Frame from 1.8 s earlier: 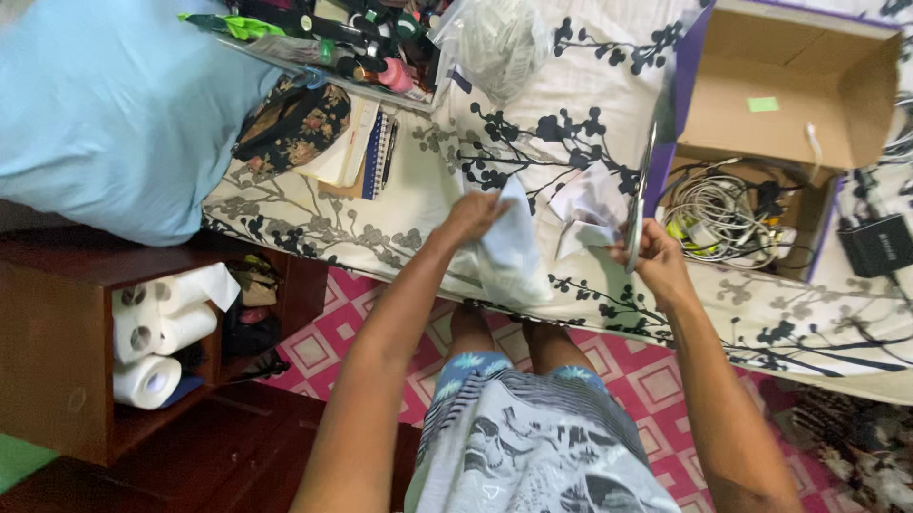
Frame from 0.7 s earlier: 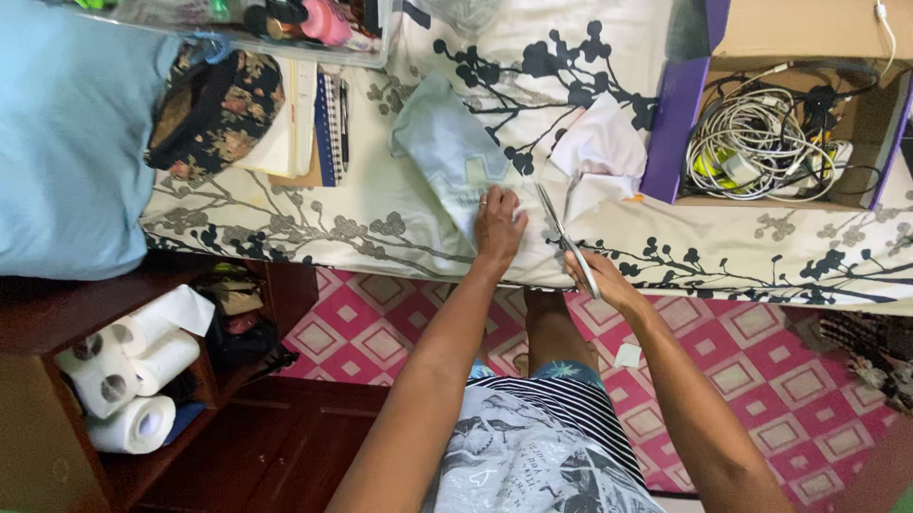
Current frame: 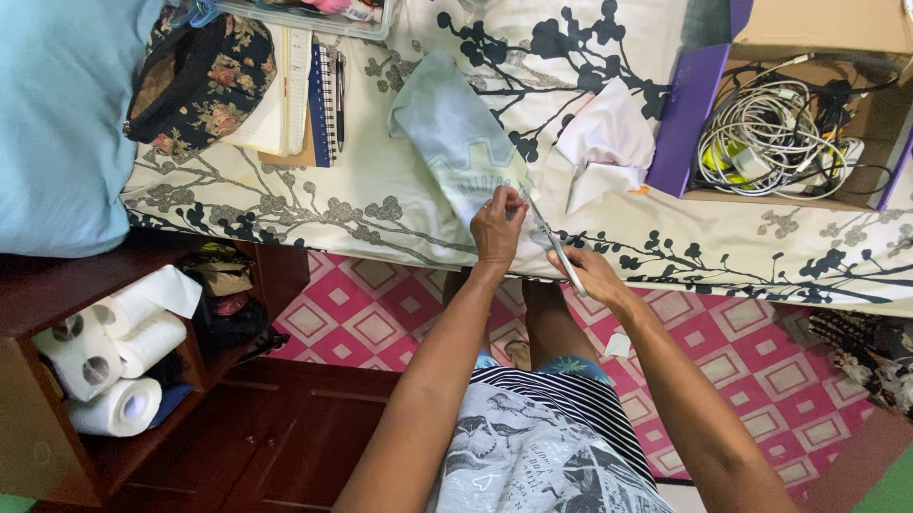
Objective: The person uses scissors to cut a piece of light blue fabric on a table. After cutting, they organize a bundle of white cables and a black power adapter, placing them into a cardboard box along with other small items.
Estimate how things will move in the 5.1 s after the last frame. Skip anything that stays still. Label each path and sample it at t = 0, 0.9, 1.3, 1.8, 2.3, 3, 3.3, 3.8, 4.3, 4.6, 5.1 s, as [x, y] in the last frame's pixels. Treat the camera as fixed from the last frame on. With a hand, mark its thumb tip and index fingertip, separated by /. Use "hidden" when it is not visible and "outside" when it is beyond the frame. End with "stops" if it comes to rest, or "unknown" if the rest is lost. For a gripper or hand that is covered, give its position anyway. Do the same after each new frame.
silver metal scissors: [551, 237] [556, 236] [556, 235] [557, 235] [554, 232] [553, 225] [552, 221] [551, 217] [549, 214] stops
left hand: [525, 206]/[514, 197] [533, 200]/[528, 208] [532, 199]/[529, 206] [532, 200]/[532, 207] [531, 201]/[531, 208] [533, 203]/[529, 210] [534, 204]/[529, 211] [531, 205]/[530, 213] [532, 206]/[532, 214] [533, 209]/[533, 214] [540, 154]/[538, 148]
right hand: [550, 255]/[554, 268] [553, 250]/[565, 275] [552, 249]/[569, 276] [553, 246]/[568, 273] [551, 247]/[576, 274] [547, 238]/[571, 265] [544, 233]/[562, 249] [543, 230]/[560, 247] [543, 230]/[569, 251] [540, 226]/[562, 237] [536, 239]/[569, 248]

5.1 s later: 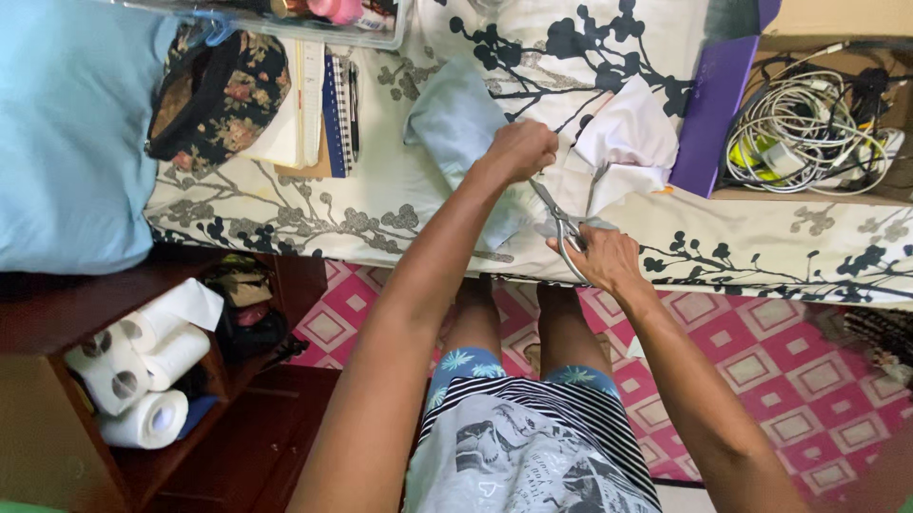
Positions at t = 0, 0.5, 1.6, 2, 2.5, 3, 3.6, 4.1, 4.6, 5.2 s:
left hand: [554, 157]/[552, 150] [533, 183]/[543, 179] [535, 206]/[521, 196] [529, 188]/[526, 185] [532, 189]/[532, 182] stops
right hand: [550, 243]/[584, 252] [541, 243]/[576, 255] [555, 236]/[573, 263] [561, 235]/[590, 263] [555, 222]/[584, 253] [557, 227]/[582, 254] [561, 234]/[587, 264] [558, 221]/[574, 250] [556, 229]/[580, 252] [555, 236]/[586, 262]

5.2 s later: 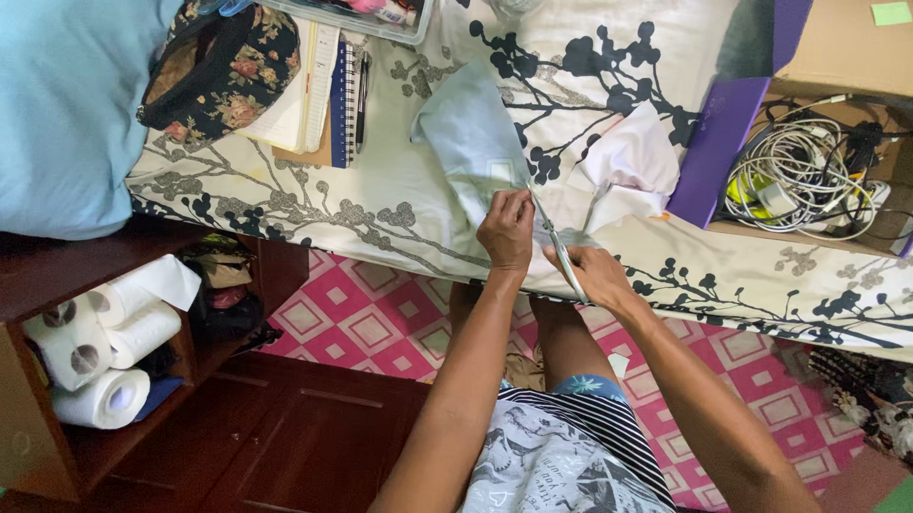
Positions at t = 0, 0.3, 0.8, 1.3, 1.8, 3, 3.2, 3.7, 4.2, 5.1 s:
right hand: [547, 252]/[574, 279] [546, 253]/[568, 273] [550, 255]/[571, 280] [549, 247]/[572, 274] [546, 238]/[563, 270] [538, 239]/[549, 250] [539, 237]/[549, 245] [541, 242]/[562, 264] [542, 249]/[559, 261] [535, 242]/[554, 259]

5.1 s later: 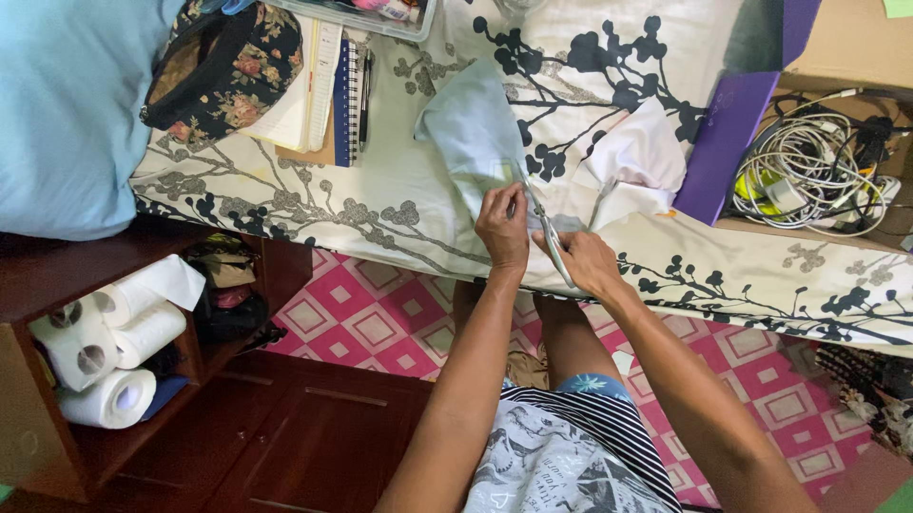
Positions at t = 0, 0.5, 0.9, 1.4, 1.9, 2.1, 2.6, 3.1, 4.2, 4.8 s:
right hand: [535, 237]/[555, 255] [532, 231]/[553, 250] [532, 236]/[556, 256] [535, 234]/[557, 252] [534, 227]/[549, 242] [536, 228]/[554, 248] [535, 227]/[555, 249] [533, 223]/[548, 237] stops

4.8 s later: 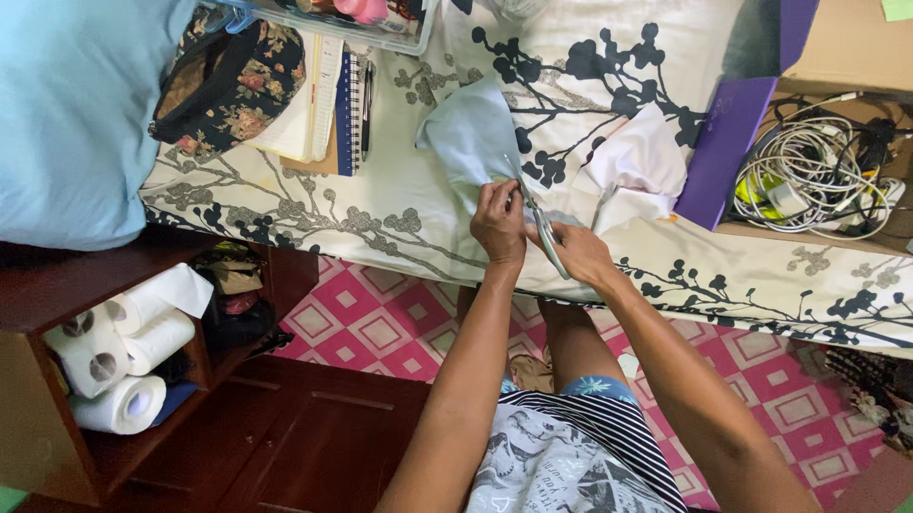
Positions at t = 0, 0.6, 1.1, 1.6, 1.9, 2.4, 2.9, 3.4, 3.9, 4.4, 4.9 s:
light blue fabric piece: [475, 144] [475, 145] [473, 145] [474, 148] [474, 148] [475, 149] [476, 150] [477, 153] [479, 155] [484, 161] [487, 155]
left hand: [515, 190]/[515, 181] [517, 192]/[516, 184] [517, 193]/[516, 185] [517, 196]/[516, 188] [517, 198]/[515, 189] [518, 201]/[517, 191] [519, 206]/[519, 192] [523, 210]/[522, 195] [524, 209]/[522, 203] [526, 216]/[522, 215] [497, 189]/[492, 176]
right hand: [529, 231]/[547, 243] [528, 228]/[544, 240] [528, 227]/[549, 250] [530, 225]/[549, 247] [526, 221]/[542, 236] [526, 220]/[538, 231] [526, 216]/[543, 240] [524, 214]/[539, 237] [524, 212]/[547, 245] [526, 206]/[535, 234] [533, 216]/[555, 247]

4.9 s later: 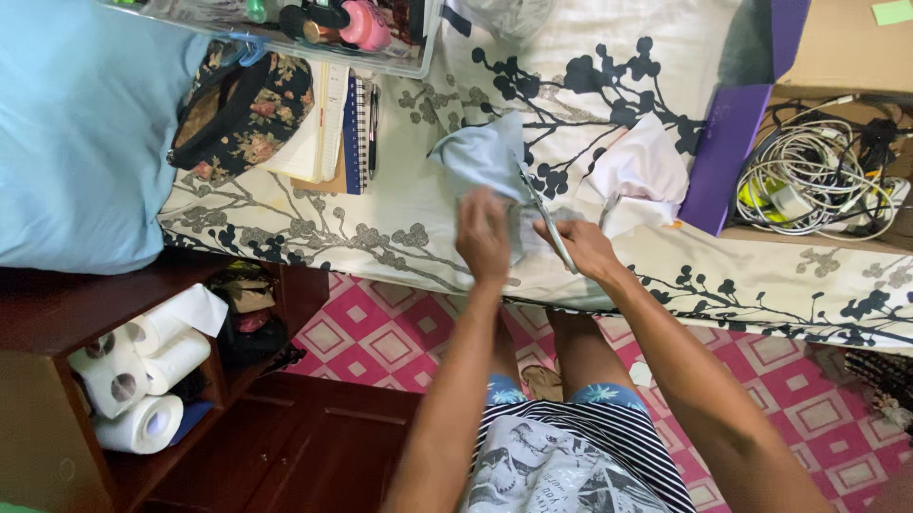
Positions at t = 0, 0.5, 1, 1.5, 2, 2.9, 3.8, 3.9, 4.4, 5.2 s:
light blue fabric piece: [488, 168] [495, 196] [495, 193] [496, 197] [495, 200] stops
silver metal scissors: [545, 215] [544, 221] [539, 216] [537, 211] [538, 209] [537, 207] [542, 204] [543, 204] [539, 201] [542, 194]
left hand: [499, 202]/[493, 189] [496, 150]/[493, 131] [506, 166]/[497, 122] [510, 164]/[502, 132] [510, 169]/[502, 126] [515, 174]/[508, 133] [518, 170]/[517, 134] [516, 161]/[520, 143] [519, 168]/[522, 162] [521, 168]/[523, 163]
right hand: [536, 227]/[560, 256] [537, 236]/[558, 261] [532, 233]/[547, 252] [531, 231]/[539, 235] [531, 230]/[542, 234] [530, 230]/[541, 231] [536, 227]/[550, 231] [537, 230]/[549, 232] [529, 226]/[544, 228] [537, 223]/[558, 233]

